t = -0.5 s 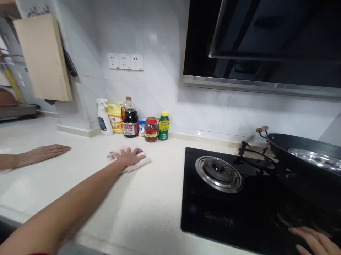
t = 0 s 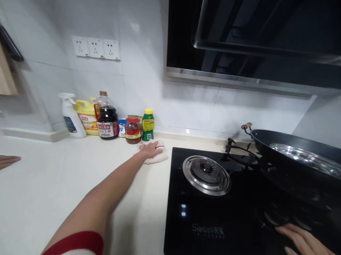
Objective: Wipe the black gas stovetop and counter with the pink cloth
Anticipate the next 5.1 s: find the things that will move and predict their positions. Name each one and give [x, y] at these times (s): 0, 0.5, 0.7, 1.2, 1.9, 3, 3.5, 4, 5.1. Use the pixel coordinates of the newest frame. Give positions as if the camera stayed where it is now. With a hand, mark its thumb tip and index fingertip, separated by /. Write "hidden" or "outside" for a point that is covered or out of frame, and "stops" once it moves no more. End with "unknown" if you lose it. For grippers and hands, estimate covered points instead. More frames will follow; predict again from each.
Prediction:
pink cloth with purple pattern: [153, 152] [161, 157] [159, 169] [92, 249] [148, 180] [174, 187] [202, 167] [218, 155] [231, 164]
left hand: [162, 149]/[158, 143] [173, 156]/[171, 150] [171, 166]/[171, 160] outside/[125, 213] [160, 175]/[161, 167] [186, 180]/[183, 170] unknown

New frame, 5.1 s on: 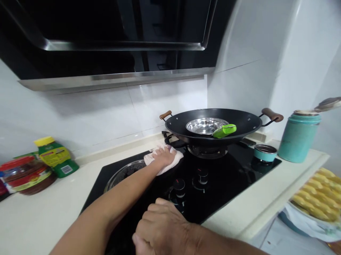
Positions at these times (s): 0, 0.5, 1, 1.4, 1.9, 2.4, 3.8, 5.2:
pink cloth with purple pattern: [164, 159] [177, 165] [188, 166] [177, 160] [171, 158] [164, 178] outside outside
left hand: [175, 149]/[167, 147] [189, 162]/[190, 157] [201, 165]/[206, 160] [185, 157]/[187, 153] [183, 155]/[180, 145] [174, 170]/[172, 164] outside/[100, 223] [137, 234]/[136, 209]
right hand: [132, 241]/[147, 242] [134, 239]/[148, 243] [135, 242]/[149, 244] [136, 243]/[151, 245] [139, 230]/[151, 236] [143, 233]/[150, 249] outside outside

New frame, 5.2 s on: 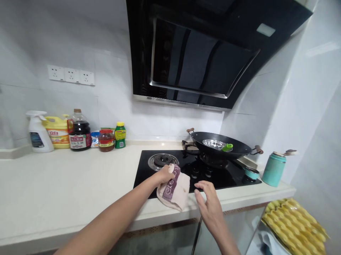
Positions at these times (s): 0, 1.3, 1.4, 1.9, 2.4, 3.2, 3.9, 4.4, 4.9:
pink cloth with purple pattern: [174, 188] [186, 161] [182, 159] [153, 154] [145, 172] [182, 183] [227, 172] [206, 164] [201, 171]
left hand: [178, 177]/[174, 170] [143, 168]/[146, 166] [142, 166]/[145, 163] [138, 162]/[141, 160] [133, 160]/[136, 160] [138, 165]/[139, 168] [140, 168]/[141, 170] stops
right hand: [197, 190]/[193, 185] [179, 160]/[183, 156] [176, 157]/[180, 154] [144, 155]/[148, 153] [140, 180]/[143, 175] [182, 188]/[183, 181] [225, 168]/[228, 169] [204, 162]/[203, 161] [207, 176]/[199, 171]

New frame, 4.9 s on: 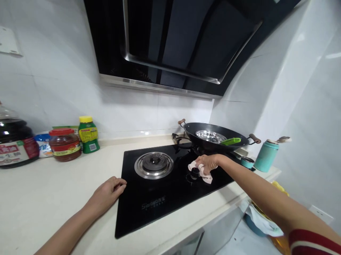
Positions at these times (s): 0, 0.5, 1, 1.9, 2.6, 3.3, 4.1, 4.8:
pink cloth with purple pattern: [200, 171] [187, 160] [172, 186] [219, 164] [217, 165] [175, 205] [178, 209] [167, 213]
left hand: [125, 185]/[126, 185] [126, 187]/[128, 185] [126, 188]/[128, 184] [126, 189]/[127, 184] [127, 189]/[127, 184] [127, 194]/[129, 186] [85, 253]/[90, 240] [88, 254]/[92, 240]
right hand: [208, 176]/[197, 170] [190, 167]/[186, 160] [177, 199]/[170, 188] [224, 167]/[216, 158] [218, 168]/[214, 162] [176, 217]/[175, 201] [177, 201]/[171, 189] [163, 226]/[165, 202]

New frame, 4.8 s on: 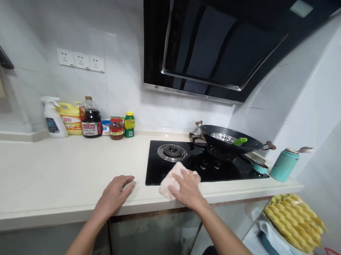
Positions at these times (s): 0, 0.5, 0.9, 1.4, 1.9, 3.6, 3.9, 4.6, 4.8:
pink cloth with purple pattern: [178, 181] [137, 183] [173, 192] [235, 180] [171, 190] [180, 146] [157, 145] [146, 175] [148, 180]
left hand: [133, 183]/[134, 180] [128, 177]/[129, 174] [128, 177]/[130, 176] [130, 178]/[129, 176] [129, 179]/[132, 178] [153, 171]/[155, 163] [153, 173]/[154, 160] [139, 154]/[139, 151] [140, 156]/[141, 153]
right hand: [174, 187]/[177, 174] [128, 190]/[131, 182] [172, 197]/[172, 193] [232, 178]/[234, 176] [173, 192]/[171, 187] [176, 144]/[178, 142] [153, 144]/[154, 141] [144, 178]/[142, 171] [148, 182]/[146, 175]

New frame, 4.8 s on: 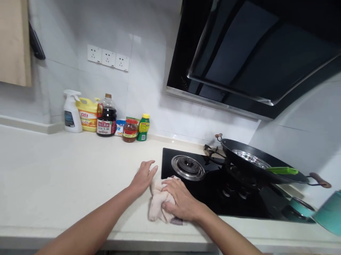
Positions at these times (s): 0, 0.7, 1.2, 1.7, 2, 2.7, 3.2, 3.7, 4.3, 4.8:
pink cloth with purple pattern: [164, 201] [195, 184] [208, 173] [200, 163] [189, 156] [168, 160] [180, 181] [200, 193] [204, 188] [213, 174]
left hand: [155, 166]/[155, 162] [158, 169]/[158, 167] [160, 172]/[161, 171] [164, 175]/[164, 174] [164, 175]/[164, 174] [162, 172]/[163, 170] [159, 170]/[159, 167] [196, 184]/[195, 175] [214, 186]/[210, 180] [221, 168]/[220, 167]
right hand: [163, 204]/[161, 193] [195, 182]/[195, 179] [205, 169]/[204, 167] [199, 161]/[197, 158] [187, 156]/[187, 154] [165, 152]/[168, 157] [176, 173]/[183, 178] [212, 194]/[211, 192] [257, 202]/[254, 202] [258, 202]/[257, 200]

